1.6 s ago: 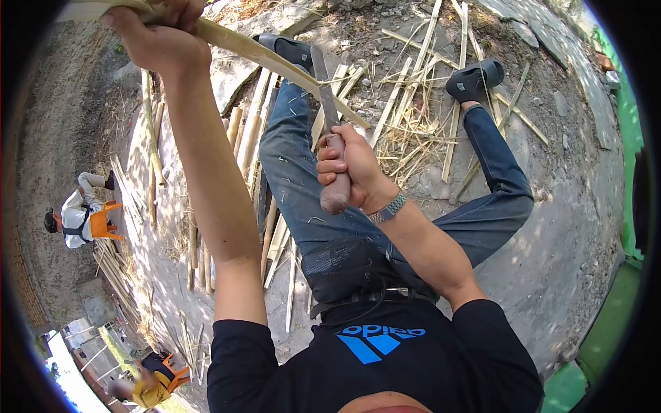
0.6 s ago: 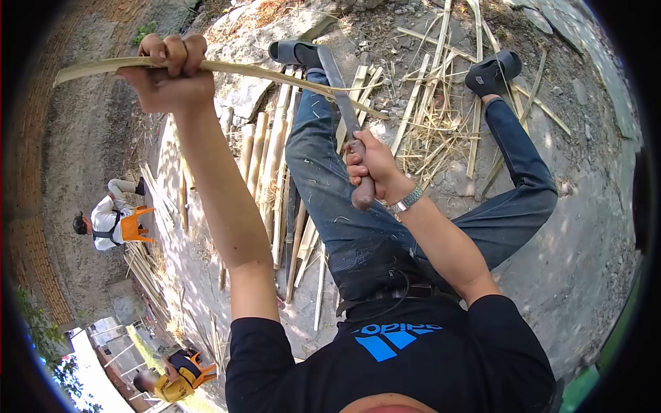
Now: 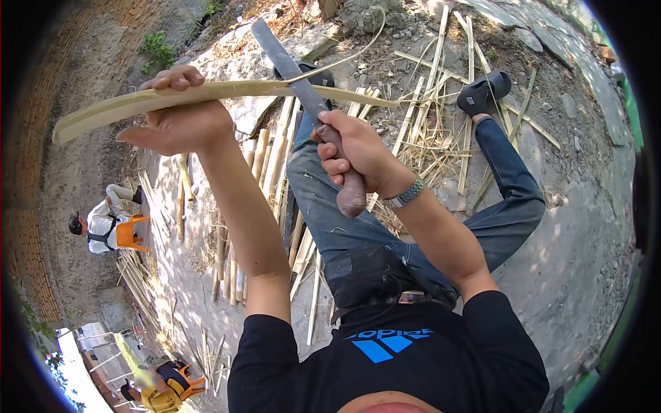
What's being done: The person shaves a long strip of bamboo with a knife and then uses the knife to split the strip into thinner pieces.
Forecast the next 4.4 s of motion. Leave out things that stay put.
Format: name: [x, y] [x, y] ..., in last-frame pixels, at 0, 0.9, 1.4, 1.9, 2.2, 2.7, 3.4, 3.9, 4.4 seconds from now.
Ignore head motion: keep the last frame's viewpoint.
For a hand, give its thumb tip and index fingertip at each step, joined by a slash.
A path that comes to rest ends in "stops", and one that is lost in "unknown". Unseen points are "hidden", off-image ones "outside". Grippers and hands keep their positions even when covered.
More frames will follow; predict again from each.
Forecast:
long knife with wooden handle: [310, 100] [396, 68] [511, 119] [536, 155] [465, 147] [421, 166] [413, 159] [415, 151] [445, 117]
long bamboo strip: [232, 89] [458, 145] [458, 129] [410, 100] [346, 72] [314, 75] [373, 62] [376, 68] [351, 58]
left hand: [118, 150]/[166, 84] [277, 30]/[285, 7] [456, 135]/[449, 111] [446, 55]/[431, 54] [358, 44]/[341, 53] [280, 57]/[309, 49] [338, 30]/[368, 40] [341, 16]/[363, 37] [296, 21]/[332, 31]
right hand: [324, 112]/[318, 134] [438, 90]/[443, 90] [508, 157]/[503, 165] [514, 196]/[513, 187] [458, 177]/[457, 171] [414, 207]/[415, 201] [420, 182]/[421, 189] [414, 167]/[416, 170] [435, 152]/[434, 150]

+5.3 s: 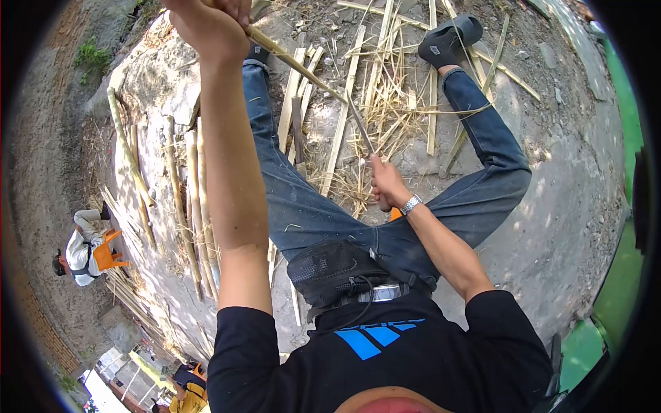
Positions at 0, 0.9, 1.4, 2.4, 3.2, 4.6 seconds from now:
long knife with wooden handle: [365, 136] [387, 74] [417, 59] [369, 99] [343, 130] [329, 114]
long bamboo strip: [248, 30] [226, 45] [237, 30] outside [184, 90] [166, 107]
left hand: outside/[205, 11] [122, 36]/[185, 29] [137, 6]/[189, 12] unknown
right hand: [373, 153]/[374, 174] [380, 90]/[367, 125] [425, 70]/[386, 97] [389, 123]/[383, 153] [353, 138]/[359, 161] [342, 144]/[352, 162]

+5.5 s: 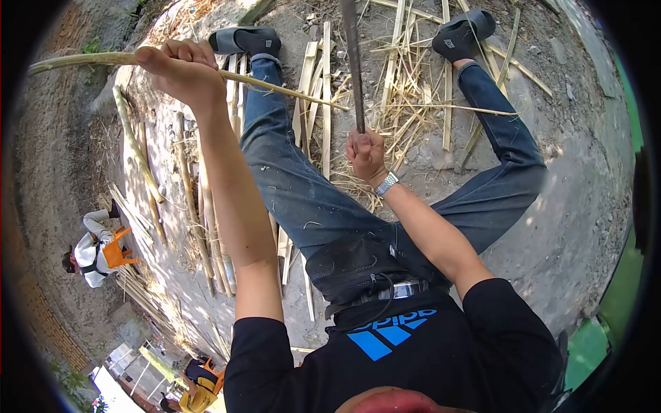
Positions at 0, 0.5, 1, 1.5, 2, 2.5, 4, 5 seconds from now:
long knife with wooden handle: [357, 88] [345, 125] [363, 139] [302, 83] [339, 96] [344, 98] [361, 143] [349, 117]
long bamboo strip: [194, 67] [193, 62] [191, 67] [178, 78] [164, 97] [165, 101] [170, 103] [144, 132]
left hand: [129, 58]/[181, 62] [136, 48]/[188, 57] [121, 59]/[169, 63] [108, 77]/[155, 74] [87, 95]/[134, 94] [82, 111]/[137, 97] [87, 104]/[132, 100] [151, 108]/[152, 120]
right hand: [361, 131]/[350, 142] [359, 128]/[357, 155] [369, 151]/[376, 168] [344, 124]/[349, 147] [362, 131]/[365, 154] [370, 132]/[372, 157] [373, 152]/[382, 169] [363, 162]/[372, 167]

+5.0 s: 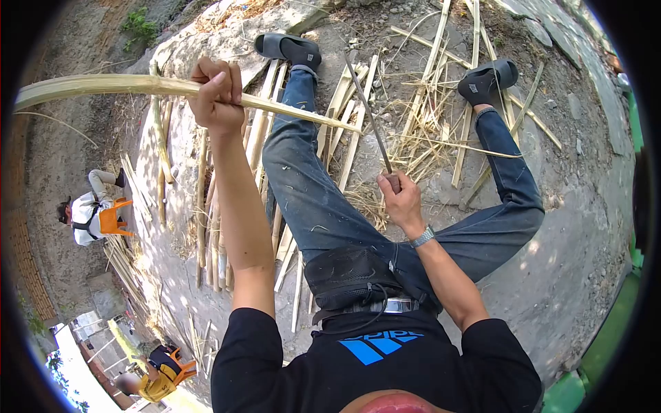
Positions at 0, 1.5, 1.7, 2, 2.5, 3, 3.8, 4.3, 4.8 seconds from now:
long knife with wooden handle: [376, 134] [375, 69] [342, 48] [333, 51] [360, 62] [376, 75] [372, 67] [390, 85] [369, 75]
long bamboo strip: [205, 91] [202, 68] [207, 73] [212, 97] [221, 121] [229, 100] [250, 110] [241, 126] [231, 142]
left hand: [219, 72]/[214, 84] [249, 70]/[222, 7] [272, 77]/[254, 5] [272, 94]/[268, 23] [259, 106]/[274, 50] [265, 91]/[267, 61] [303, 102]/[311, 70] [271, 113]/[279, 84] [273, 125]/[282, 98]
right hand: [380, 176]/[387, 183] [340, 141]/[356, 126] [315, 112]/[334, 93] [312, 104]/[326, 94] [356, 114]/[365, 108] [338, 133]/[358, 128] [335, 109]/[351, 99] [354, 128]/[369, 123] [337, 113]/[349, 113]

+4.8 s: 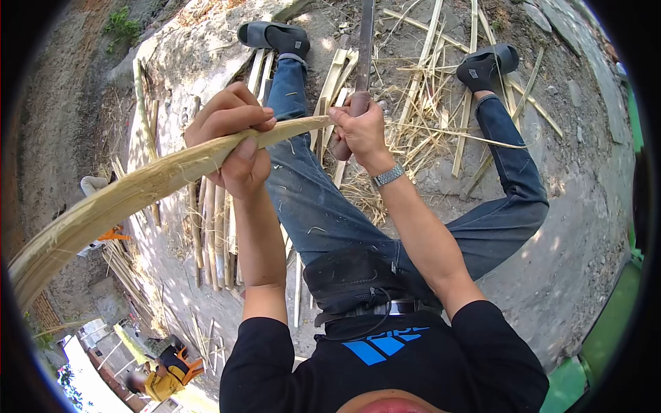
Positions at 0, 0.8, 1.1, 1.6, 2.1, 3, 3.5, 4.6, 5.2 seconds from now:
long knife with wooden handle: [365, 64] [386, 87] [362, 130] [369, 135] [384, 101] [373, 145] [376, 153] [374, 115] [374, 156]
long bamboo strip: [212, 154] [212, 74] [214, 71] [221, 76] [202, 86] [232, 61] [221, 67] [220, 86] [216, 83]
left hand: [254, 142]/[263, 104] [157, 60]/[197, 59] [156, 58]/[195, 66] [172, 56]/[206, 75] [115, 74]/[164, 89] [175, 26]/[208, 58] [162, 35]/[198, 65] [151, 57]/[187, 82] [150, 51]/[184, 78]
right hand: [330, 107]/[343, 106] [387, 126]/[376, 141] [373, 158]/[382, 179] [381, 157]/[383, 176] [394, 138]/[393, 156] [386, 158]/[389, 175] [387, 165]/[390, 180] [386, 148]/[387, 168] [386, 174]/[393, 192]

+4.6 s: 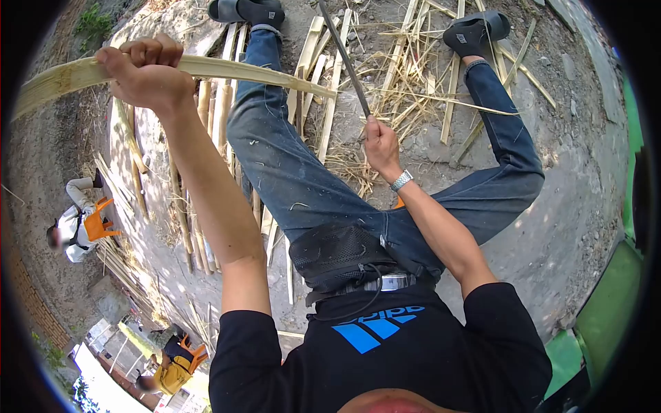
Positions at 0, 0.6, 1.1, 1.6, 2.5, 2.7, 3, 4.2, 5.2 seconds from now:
long knife with wooden handle: [354, 81] [357, 124] [361, 111] [372, 99] [387, 98] [389, 95] [355, 97] [347, 104] [365, 90]
long bamboo strip: [174, 64] [169, 62] [159, 83] [152, 93] [139, 116] [153, 98] [161, 94] [168, 85] [172, 84]
left hand: [97, 50]/[138, 66] [96, 44]/[135, 63] [91, 75]/[129, 85] [89, 86]/[124, 94] [54, 146]/[94, 130] [90, 106]/[130, 99] [102, 92]/[140, 91] [105, 78]/[143, 82] [121, 56]/[152, 78]
right hand: [369, 115]/[370, 136] [371, 143]/[379, 160] [377, 137]/[381, 152] [384, 132]/[386, 150] [396, 125]/[397, 146] [398, 123]/[401, 145] [366, 133]/[375, 148] [366, 140]/[367, 155] [377, 120]/[372, 141]

